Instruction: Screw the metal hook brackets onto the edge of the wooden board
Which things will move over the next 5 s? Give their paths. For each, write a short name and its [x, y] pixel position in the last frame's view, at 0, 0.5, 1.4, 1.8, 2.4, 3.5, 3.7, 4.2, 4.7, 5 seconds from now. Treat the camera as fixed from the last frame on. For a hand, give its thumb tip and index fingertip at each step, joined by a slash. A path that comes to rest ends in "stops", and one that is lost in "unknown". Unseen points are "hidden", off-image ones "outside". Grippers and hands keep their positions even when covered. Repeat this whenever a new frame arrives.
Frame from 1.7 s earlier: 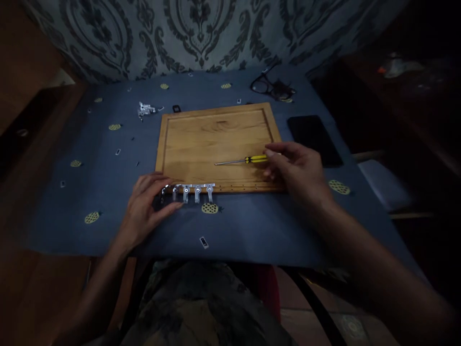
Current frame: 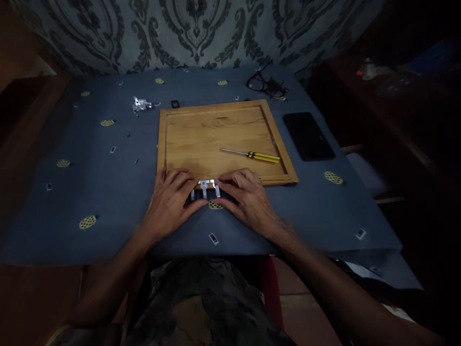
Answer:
left hand: [207, 197]/[200, 185] [205, 197]/[199, 186] [169, 204]/[174, 197] [168, 201]/[175, 194] [169, 202]/[177, 195] [187, 218]/[186, 195] [189, 201]/[179, 181] [186, 197]/[183, 183] [184, 196]/[184, 184] [169, 192]/[167, 178]
right hand: [213, 199]/[210, 183] [213, 198]/[211, 183] [225, 202]/[229, 203] [215, 197]/[219, 199] [217, 196]/[218, 204] [232, 194]/[242, 216] stops

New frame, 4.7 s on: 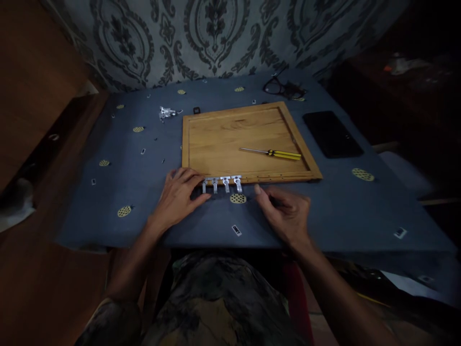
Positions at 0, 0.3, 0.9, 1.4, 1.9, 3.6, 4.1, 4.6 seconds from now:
silver metal hook bracket: hidden hidden hidden hidden hidden [165, 116] [158, 124] [153, 123]
left hand: [207, 191]/[206, 181] [196, 185]/[193, 173] [159, 181]/[156, 178] [152, 171]/[148, 164] [162, 126]/[157, 119] [167, 122]/[164, 117] [162, 123]/[158, 117] [155, 120]/[151, 116]
right hand: [255, 187]/[265, 209] [256, 187]/[265, 211] [259, 188]/[262, 207] [259, 191]/[262, 199] stops

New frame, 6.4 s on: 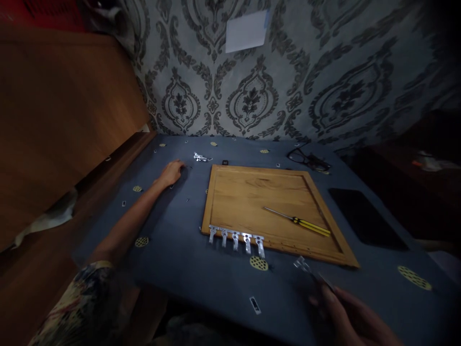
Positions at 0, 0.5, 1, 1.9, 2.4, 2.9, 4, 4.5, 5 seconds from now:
silver metal hook bracket: hidden hidden [303, 265] [306, 264] [308, 263] [305, 264] [289, 292] [278, 293] [280, 285]
left hand: [188, 170]/[187, 164] [182, 182]/[182, 175] [186, 187]/[187, 180] [193, 172]/[193, 165] [189, 166]/[192, 164] [184, 172]/[183, 167] [291, 320]/[292, 276] [278, 317]/[275, 276] [283, 306]/[278, 270]

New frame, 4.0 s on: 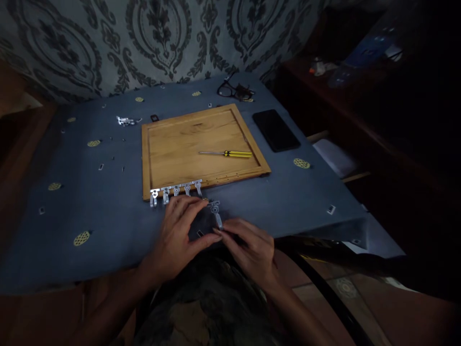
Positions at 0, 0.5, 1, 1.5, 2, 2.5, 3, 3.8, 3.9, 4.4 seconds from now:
silver metal hook bracket: [217, 213] [210, 218] [210, 212] [215, 187] [212, 185] stops
left hand: [219, 232]/[215, 201] [212, 235]/[205, 207] [213, 226]/[205, 201] [216, 200]/[210, 182] [209, 199]/[203, 181] [211, 199]/[207, 183] [210, 196]/[207, 184] [210, 195]/[208, 183] stops
right hand: [218, 228]/[216, 232] [212, 233]/[209, 238] [215, 226]/[208, 230] [218, 200]/[213, 201] [214, 195]/[210, 197] [212, 193]/[210, 199] [213, 193]/[209, 200] [215, 194]/[211, 199] stops

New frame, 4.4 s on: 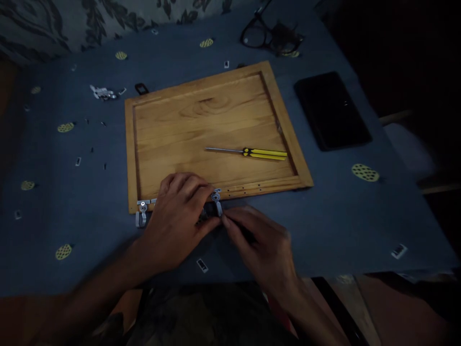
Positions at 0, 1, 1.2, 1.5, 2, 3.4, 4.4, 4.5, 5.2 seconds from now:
left hand: [215, 210]/[213, 192] [213, 209]/[214, 193] [213, 208]/[214, 193] [213, 209]/[215, 194] [212, 208]/[214, 195] [217, 210]/[213, 198] [217, 211]/[213, 197] [217, 212]/[212, 197] [219, 219]/[212, 194]
right hand: [225, 217]/[218, 221] [226, 218]/[219, 219] [225, 218]/[218, 219] [225, 218]/[218, 220] [225, 218]/[219, 221] [235, 208]/[212, 200] [236, 210]/[216, 203] [234, 211]/[216, 205] [229, 214]/[218, 209]

